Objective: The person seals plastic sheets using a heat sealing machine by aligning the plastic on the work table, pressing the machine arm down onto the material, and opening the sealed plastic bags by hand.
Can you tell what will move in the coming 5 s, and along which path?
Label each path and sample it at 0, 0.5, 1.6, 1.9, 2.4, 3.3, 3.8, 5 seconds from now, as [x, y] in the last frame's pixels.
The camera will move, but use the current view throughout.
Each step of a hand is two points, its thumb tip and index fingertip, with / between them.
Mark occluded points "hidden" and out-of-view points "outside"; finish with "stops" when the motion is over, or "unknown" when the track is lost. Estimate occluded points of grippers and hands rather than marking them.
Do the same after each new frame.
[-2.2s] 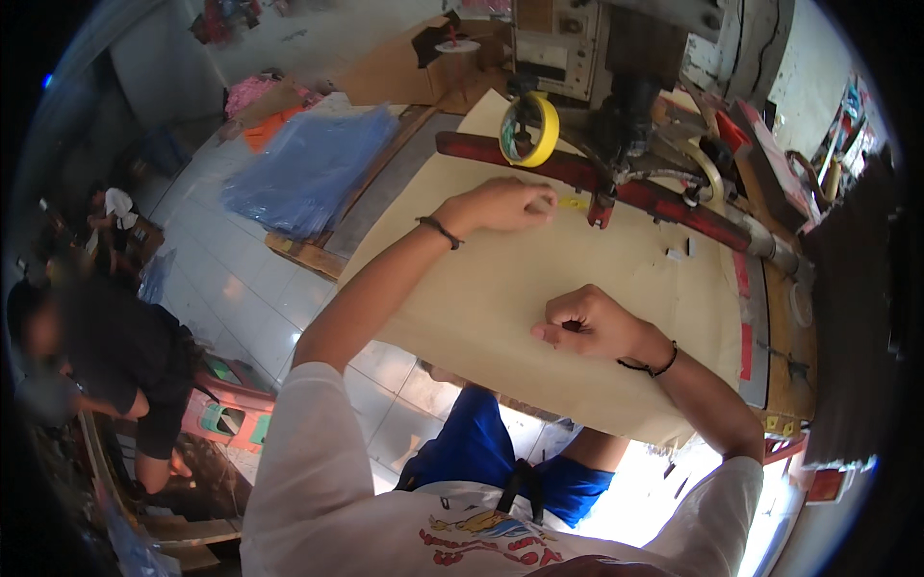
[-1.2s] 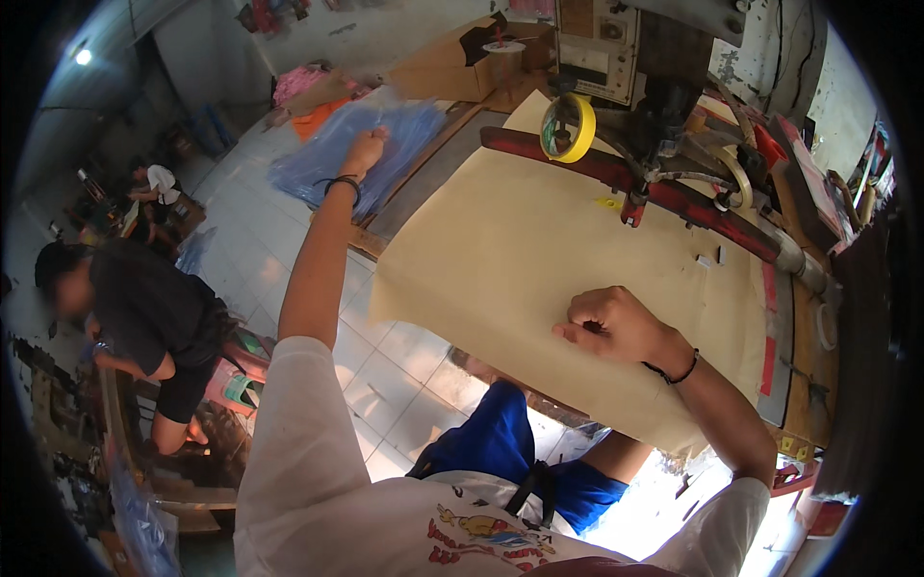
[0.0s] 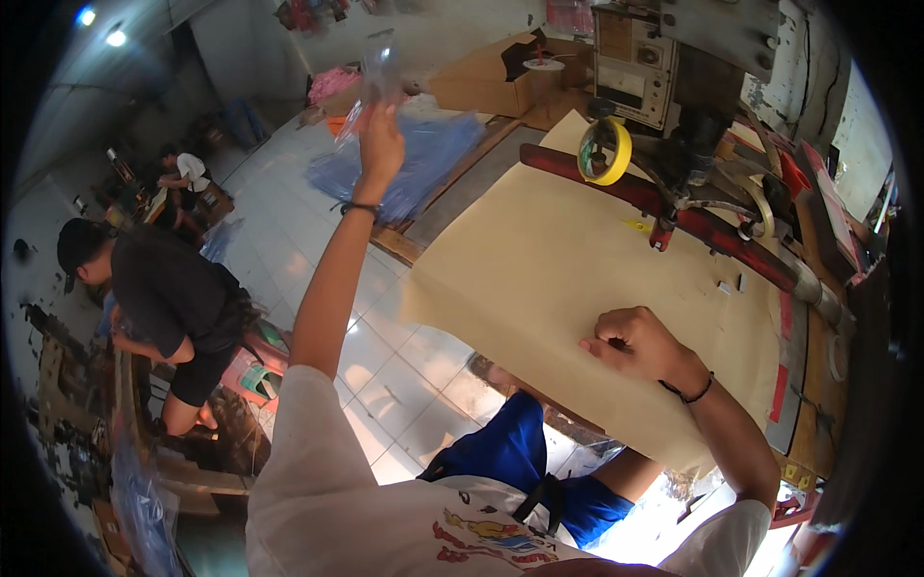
clear plastic bag: [372, 89] [485, 242] [505, 274] [507, 259] [510, 263] [509, 252] [508, 257] [521, 260]
left hand: [394, 117]/[398, 101] [472, 328]/[514, 308] [490, 365]/[496, 344] [466, 323]/[466, 319] [471, 323]/[482, 329] [494, 296]/[497, 291] [438, 318]/[439, 312] [424, 328]/[419, 320]
right hand: [588, 346]/[614, 349] [591, 333]/[594, 301] [610, 320]/[596, 299] [594, 323]/[590, 292] [605, 317]/[605, 309] [599, 310]/[610, 281] [610, 300]/[614, 298] [625, 292]/[626, 305]

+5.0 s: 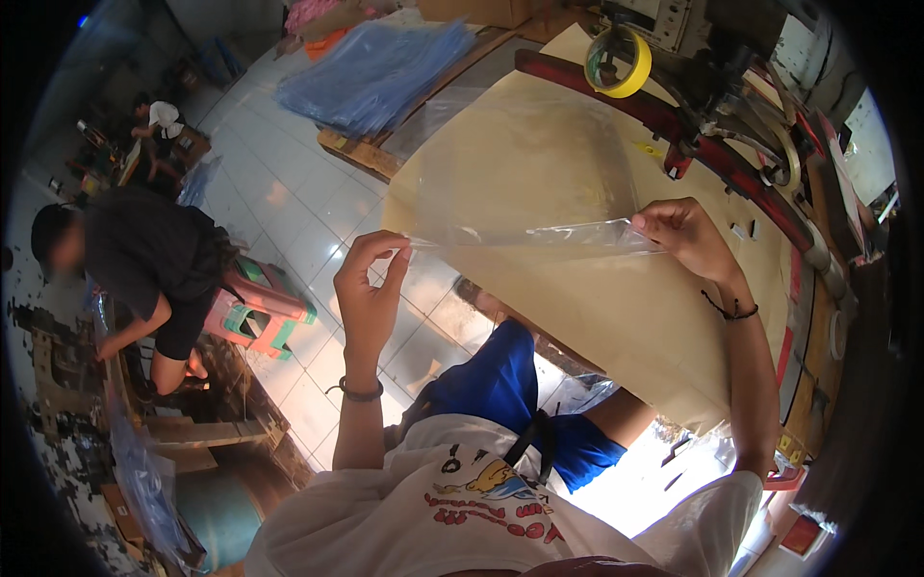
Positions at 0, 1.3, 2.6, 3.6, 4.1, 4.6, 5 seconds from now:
left hand: [406, 252]/[400, 243] [437, 236]/[446, 239] [417, 230]/[440, 239] [445, 274]/[439, 255] [439, 258]/[429, 236] [424, 235]/[426, 229] [447, 243]/[445, 230]
right hand: [634, 221]/[633, 236] [635, 218]/[638, 215] [638, 224]/[641, 223] stops

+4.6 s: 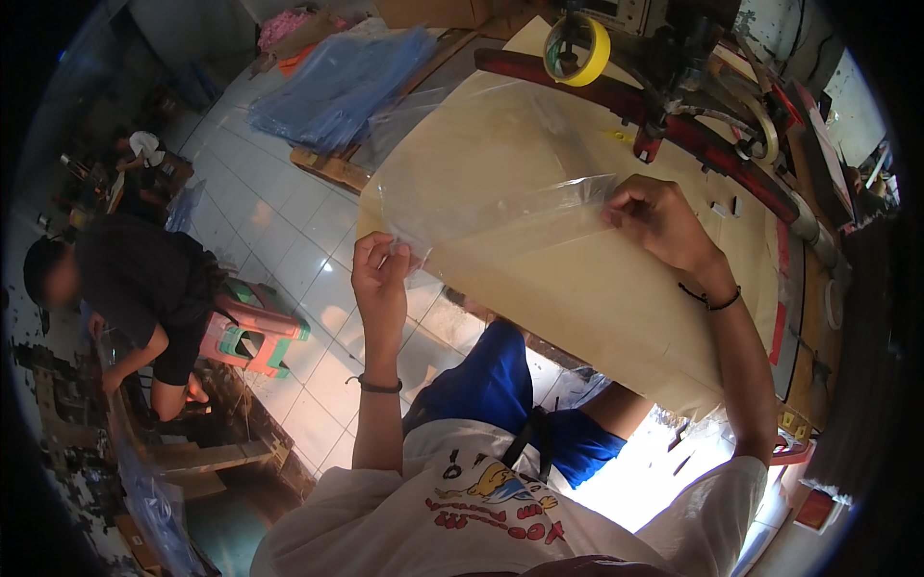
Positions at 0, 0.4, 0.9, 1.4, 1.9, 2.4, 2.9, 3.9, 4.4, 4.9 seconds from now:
clear plastic bag: [488, 173] [486, 174] [474, 194] [472, 255] [492, 254] [489, 255] [490, 251] [498, 262] stops
left hand: [398, 243]/[400, 238] [422, 249]/[419, 237] [449, 291]/[449, 282] [555, 364]/[580, 335] [564, 238]/[575, 210] [570, 236]/[572, 214] [580, 210]/[571, 181] [425, 143]/[418, 144] [426, 149]/[422, 146] [430, 152]/[424, 130]
right hand: [613, 217]/[618, 212] [603, 215]/[615, 212] [611, 193]/[619, 191] [597, 216]/[597, 212] [591, 217]/[599, 206] [596, 211]/[604, 199] [600, 203]/[606, 191] [626, 220]/[625, 236] [623, 213]/[609, 222] [625, 227]/[623, 247]

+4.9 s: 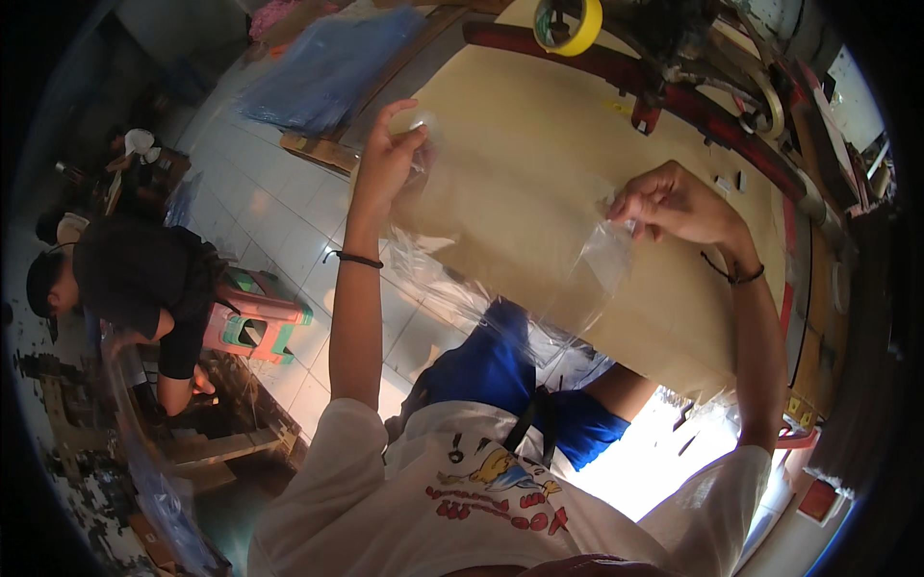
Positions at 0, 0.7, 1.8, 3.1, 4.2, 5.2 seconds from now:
clear plastic bag: [494, 245] [510, 239] [538, 255] [537, 302] [419, 191] [473, 215]
left hand: [422, 130]/[415, 108] [421, 127]/[423, 125] [375, 191]/[397, 183] [295, 269]/[402, 262] [212, 60]/[223, 18] [528, 413]/[532, 391]
right hand: [626, 201]/[625, 222] [619, 226]/[606, 179] [615, 217]/[606, 201] [581, 234]/[572, 215] [621, 179]/[617, 159] [614, 184]/[603, 172]

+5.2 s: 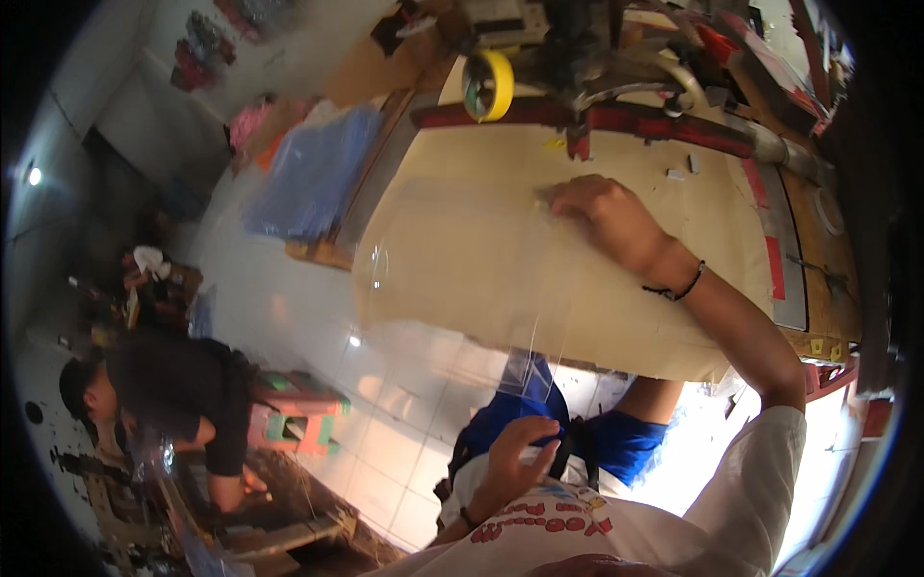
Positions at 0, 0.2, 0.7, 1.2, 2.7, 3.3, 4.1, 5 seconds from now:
clear plastic bag: [462, 281] [467, 286] [467, 294] [480, 227] [608, 169] [603, 163] [601, 157] [615, 152]
left hand: [555, 443]/[554, 422] [523, 409]/[543, 369] [520, 392]/[521, 394] [410, 304]/[413, 286] [536, 197]/[521, 130] [542, 167]/[531, 134] [531, 154]/[535, 133] [562, 175]/[555, 143]
right hand: [578, 216]/[565, 210] [590, 219]/[565, 207] [560, 245]/[562, 209] [591, 205]/[598, 206] [693, 184]/[707, 203] [686, 190]/[684, 192] [688, 182]/[673, 179] [696, 163]/[699, 197]

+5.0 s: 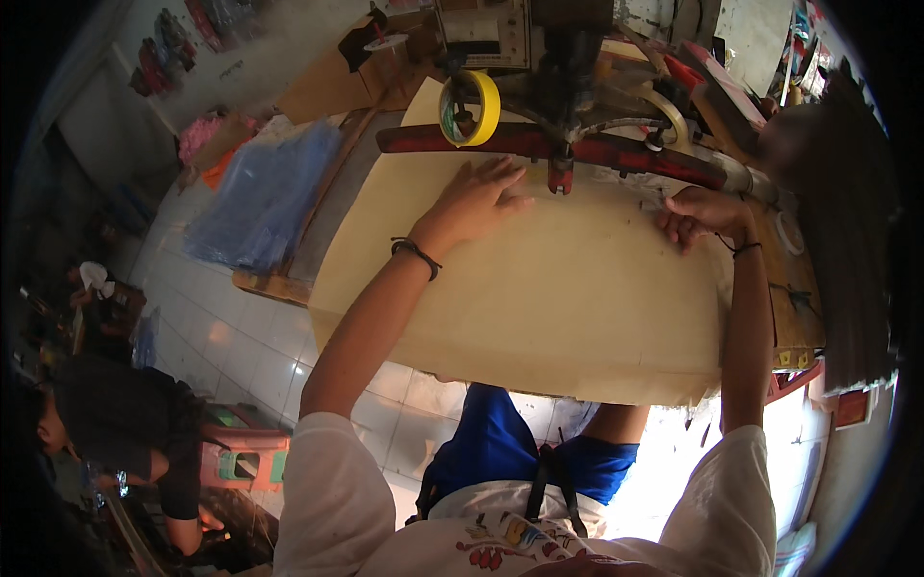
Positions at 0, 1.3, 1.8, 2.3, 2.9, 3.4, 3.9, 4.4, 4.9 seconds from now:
left hand: [526, 205]/[518, 171] [532, 196]/[515, 161] [533, 183]/[510, 157] [525, 182]/[502, 154] [526, 178]/[525, 174] [533, 200]/[537, 180] [554, 212]/[554, 178] [556, 214]/[569, 179] [559, 220]/[575, 192]
right hand: [662, 190]/[662, 223] [649, 243]/[654, 199] [631, 214]/[648, 166] [622, 208]/[641, 160] [624, 221]/[650, 176] [620, 244]/[640, 195] [626, 234]/[641, 200] [646, 247]/[651, 208] [648, 249]/[644, 206]

